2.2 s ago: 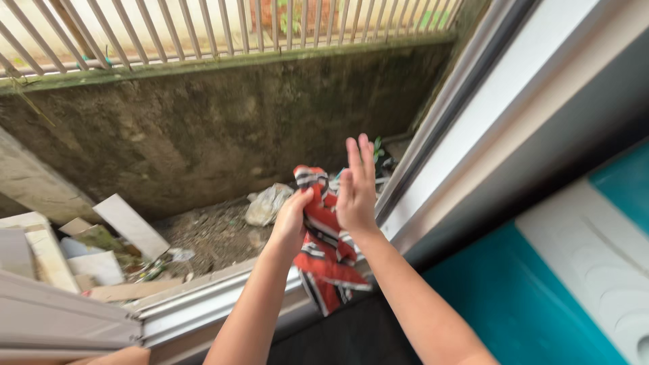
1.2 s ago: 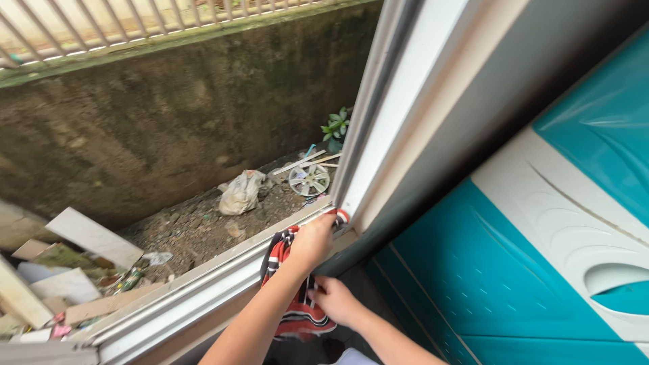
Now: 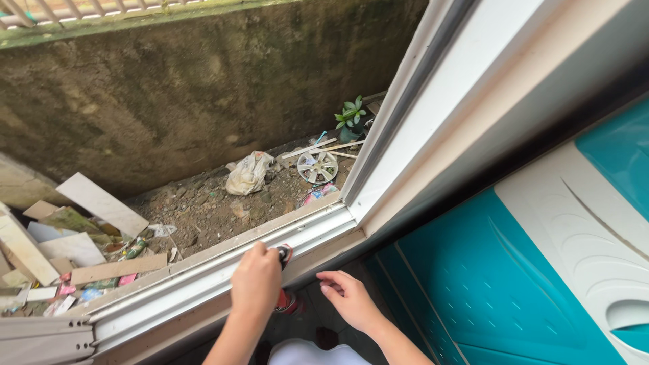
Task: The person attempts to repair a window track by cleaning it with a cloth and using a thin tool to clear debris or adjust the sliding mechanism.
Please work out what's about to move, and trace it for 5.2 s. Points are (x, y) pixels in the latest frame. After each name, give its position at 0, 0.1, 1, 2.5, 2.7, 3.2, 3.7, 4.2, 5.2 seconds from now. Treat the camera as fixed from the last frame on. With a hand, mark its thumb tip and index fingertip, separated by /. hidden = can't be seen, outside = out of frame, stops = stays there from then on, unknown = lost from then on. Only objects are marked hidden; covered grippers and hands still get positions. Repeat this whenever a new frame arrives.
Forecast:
red, black and white striped cloth: (286, 289) (283, 296) (272, 298) (284, 288) (313, 275) (330, 258) (318, 269) (322, 273) (317, 271)
left hand: (274, 262)/(271, 261) (281, 258)/(279, 256) (270, 265)/(272, 259) (308, 247)/(305, 246) (344, 234)/(340, 230) (329, 207)/(325, 210) (335, 228)/(339, 224) (341, 229)/(339, 226) (334, 231)/(334, 225)
right hand: (324, 289)/(319, 278) (331, 291)/(326, 280) (295, 258)/(282, 250) (377, 262)/(371, 258) (377, 265)/(370, 262) (379, 264)/(373, 260) (380, 275)/(374, 271) (388, 276)/(382, 271) (387, 272)/(382, 268)

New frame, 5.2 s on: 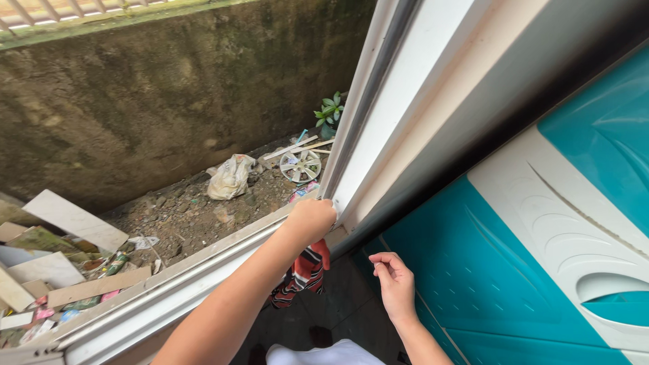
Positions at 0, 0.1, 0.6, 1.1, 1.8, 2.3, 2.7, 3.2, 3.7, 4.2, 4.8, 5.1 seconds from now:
red, black and white striped cloth: (307, 268) (307, 268) (319, 271) (302, 272) (295, 280) (318, 266) (322, 270) (309, 263) (295, 272) stops
left hand: (322, 228)/(322, 222) (321, 223)/(320, 220) (329, 226)/(330, 225) (303, 233)/(306, 229) (306, 257)/(310, 241) (335, 246)/(329, 226) (328, 222)/(326, 221) (314, 228)/(318, 226) (297, 239)/(305, 235) (291, 240)/(292, 238) (292, 239)/(296, 238) (297, 230)/(291, 230)
right hand: (376, 263)/(371, 260) (380, 263)/(374, 259) (381, 262)/(375, 258) (355, 255)/(350, 252) (350, 258)/(344, 255) (358, 258)/(353, 254) (369, 256)/(364, 252) (372, 261)/(367, 256) (369, 261)/(364, 256) (360, 259)/(356, 254) (354, 255)/(348, 250) (351, 256)/(346, 251)

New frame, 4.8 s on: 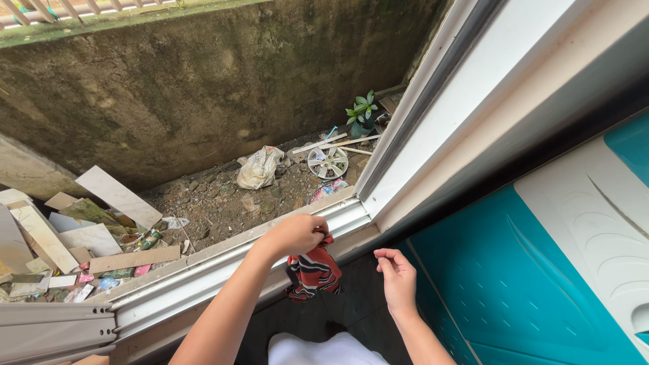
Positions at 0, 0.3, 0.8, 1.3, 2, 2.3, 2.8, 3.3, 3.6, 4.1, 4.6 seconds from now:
red, black and white striped cloth: (315, 268) (318, 268) (311, 273) (311, 277) (343, 263) (345, 257) (340, 256) (337, 266) (336, 273) (348, 262) (349, 264)
left hand: (320, 235)/(323, 235) (325, 227)/(319, 226) (318, 237)/(318, 233) (317, 240)/(320, 237) (359, 221)/(359, 219) (350, 219)/(351, 218) (350, 220)/(354, 214) (353, 223)/(349, 220) (352, 235)/(352, 229) (359, 219)/(356, 214) (360, 226)/(359, 224)
right hand: (379, 257)/(374, 252) (376, 258)/(371, 253) (327, 247)/(326, 229) (333, 234)/(334, 229) (388, 252)/(384, 246) (393, 255)/(389, 249) (401, 262)/(396, 256) (402, 272)/(398, 265) (399, 270)/(394, 262) (398, 265)/(393, 258) (402, 258)/(398, 252)

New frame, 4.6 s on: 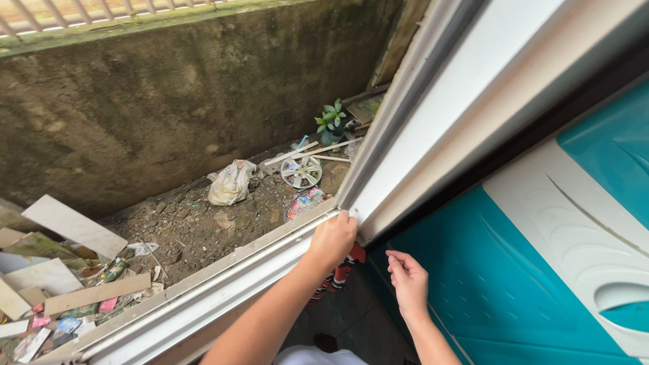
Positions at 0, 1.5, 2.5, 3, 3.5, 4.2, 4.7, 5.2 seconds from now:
red, black and white striped cloth: (341, 270) (327, 275) (330, 274) (334, 280) (334, 275) (337, 267) stops
left hand: (349, 231)/(347, 228) (341, 227)/(342, 227) (334, 228)/(334, 223) (343, 231)/(341, 223) (344, 227)/(342, 218) (339, 226)/(344, 219) (329, 225)/(336, 223) (341, 231)/(345, 224)
right hand: (391, 259)/(387, 253) (389, 272)/(384, 265) (385, 281)/(380, 275) (377, 280)/(372, 274) (380, 278)/(375, 272) (376, 281)/(371, 275) (377, 281)/(372, 275) (357, 273)/(352, 268)

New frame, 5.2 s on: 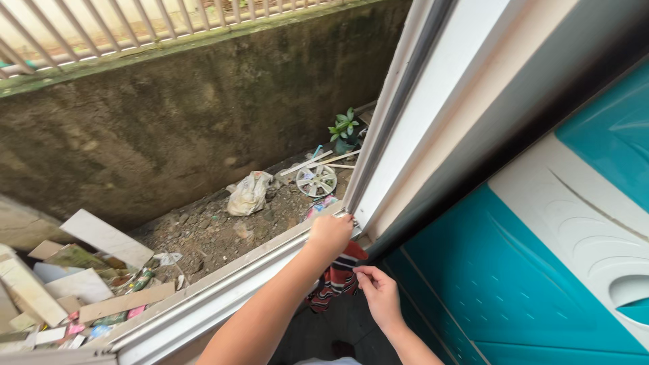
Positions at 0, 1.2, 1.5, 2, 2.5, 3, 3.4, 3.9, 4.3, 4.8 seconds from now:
red, black and white striped cloth: (339, 274) (334, 262) (333, 295) (328, 296) (338, 281) (339, 264) (330, 288) (334, 284) (331, 286) (325, 275)
left hand: (343, 235)/(347, 229) (269, 283)/(268, 266) (305, 265)/(299, 243) (275, 244)/(268, 254) (275, 251)/(272, 251) (277, 253)/(278, 250) stops
right hand: (359, 277)/(355, 272) (320, 236)/(319, 236) (325, 238)/(321, 237) (317, 238)/(305, 240) (335, 233)/(326, 229) (333, 220)/(329, 221) (324, 234)/(321, 233) (321, 232)/(321, 230) (317, 230)/(321, 235) (322, 227)/(324, 231)

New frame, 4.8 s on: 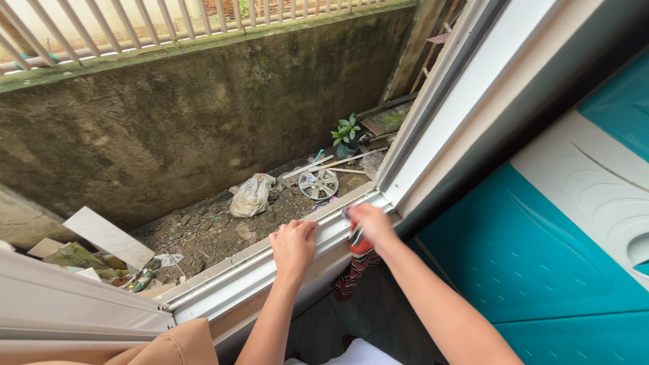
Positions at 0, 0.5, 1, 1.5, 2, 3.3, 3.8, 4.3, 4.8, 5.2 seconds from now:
red, black and white striped cloth: (357, 255) (358, 259) (354, 272) (356, 269) (349, 278) (346, 274) (336, 285) (345, 275) (367, 265) (362, 267)
left hand: (313, 230)/(317, 227) (312, 230)/(316, 227) (313, 231)/(317, 228) (292, 225)/(293, 207) (307, 224)/(307, 217) (279, 259)/(277, 251) (281, 265)/(278, 256) (285, 254)/(283, 245) (312, 243)/(311, 234) (314, 240)/(315, 233)
right hand: (353, 210)/(355, 215) (361, 203)/(357, 208) (363, 210)/(363, 213) (331, 239)/(328, 234) (351, 224)/(351, 224) (329, 238)/(326, 234) (321, 245)/(315, 242) (349, 228)/(343, 220) (369, 218)/(367, 210) (372, 218)/(371, 207)

